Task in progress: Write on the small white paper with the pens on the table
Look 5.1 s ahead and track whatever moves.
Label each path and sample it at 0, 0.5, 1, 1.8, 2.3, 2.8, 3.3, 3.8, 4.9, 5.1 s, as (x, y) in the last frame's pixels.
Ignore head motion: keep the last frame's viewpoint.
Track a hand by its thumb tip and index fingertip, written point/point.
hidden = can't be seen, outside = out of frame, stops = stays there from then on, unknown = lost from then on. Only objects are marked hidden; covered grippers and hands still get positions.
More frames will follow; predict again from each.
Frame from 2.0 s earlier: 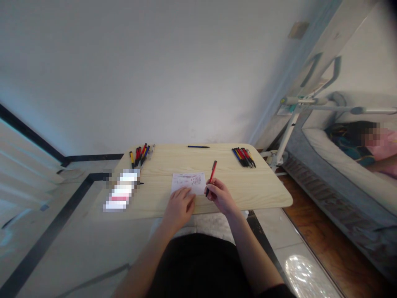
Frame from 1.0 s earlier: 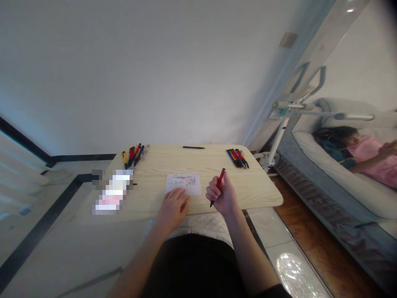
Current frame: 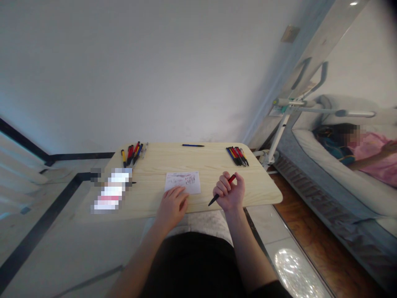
red click pen with black grip: (222, 190) (222, 190) (222, 191) (229, 186) (231, 187) (229, 188) (228, 189) (224, 190) (225, 175) (228, 168)
right hand: (236, 174)/(230, 179) (238, 174)/(229, 179) (239, 174)/(229, 179) (241, 172)/(231, 178) (237, 175)/(228, 183) (243, 172)/(232, 177) (242, 173)/(232, 176) (238, 173)/(226, 173) (223, 170)/(220, 162) (224, 166)/(221, 161)

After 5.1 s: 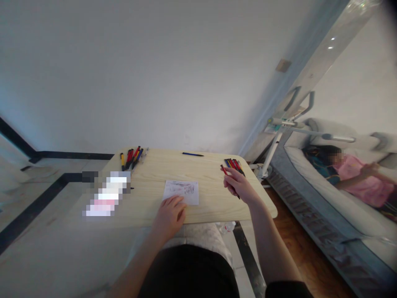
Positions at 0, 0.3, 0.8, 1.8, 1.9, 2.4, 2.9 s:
red click pen with black grip: (229, 180) (224, 184) (222, 188) (229, 178) (229, 179) (229, 180) (229, 176)
right hand: (225, 178)/(221, 172) (219, 175)/(217, 184) (220, 189)/(218, 192) (230, 182)/(230, 180) (229, 181)/(230, 179) (235, 188)/(237, 190) (233, 181)/(235, 185)

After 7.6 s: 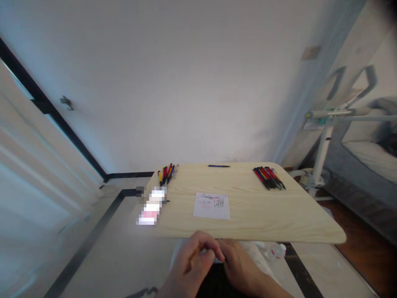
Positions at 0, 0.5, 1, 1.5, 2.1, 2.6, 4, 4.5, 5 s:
clear white pen: (175, 172) (175, 172) (175, 172) (175, 172) (175, 172) (175, 172) (179, 170) (182, 171) (193, 167)
left hand: (211, 251)/(219, 256) (151, 206)/(153, 198) (143, 202)/(149, 199) (143, 202)/(148, 198) (142, 201)/(147, 195) (145, 201)/(150, 199) (179, 175)/(177, 175) (180, 175)/(177, 175) (194, 175)/(192, 178)

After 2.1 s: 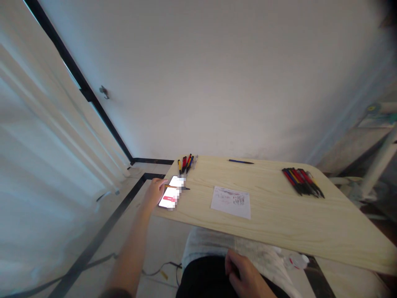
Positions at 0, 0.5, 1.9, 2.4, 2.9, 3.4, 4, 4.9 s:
clear white pen: (194, 162) (194, 162) (199, 160) (202, 162) (214, 158) (230, 184) (226, 197) (227, 201)
left hand: (164, 185)/(168, 181) (166, 185)/(170, 185) (199, 165)/(197, 165) (199, 166)/(196, 165) (214, 167)/(212, 170) (242, 188)/(239, 195) (229, 193)/(228, 211) (231, 197)/(225, 211)
right hand: (238, 278)/(230, 275) (238, 278)/(230, 275) (240, 253)/(242, 256) unknown

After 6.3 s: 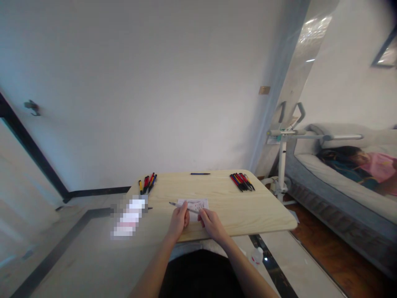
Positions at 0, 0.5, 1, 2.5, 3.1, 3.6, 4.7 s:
right hand: (201, 210)/(199, 222) (201, 211)/(200, 222) (201, 212)/(200, 221) (200, 213)/(198, 220) (199, 215)/(199, 212) (200, 211)/(196, 218) (215, 206)/(212, 204)

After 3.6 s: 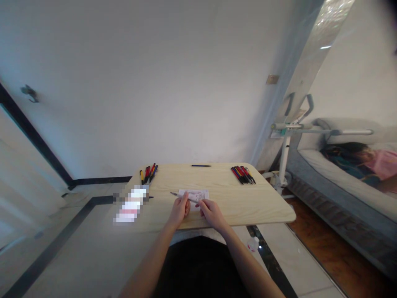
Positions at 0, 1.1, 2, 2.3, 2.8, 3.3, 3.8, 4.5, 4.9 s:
right hand: (200, 201)/(196, 208) (215, 197)/(213, 195) (216, 201)/(213, 201) (215, 201)/(212, 201) (218, 200)/(215, 197) (219, 199)/(218, 201) (218, 200)/(218, 203) (214, 198)/(211, 198) (205, 199)/(202, 209)

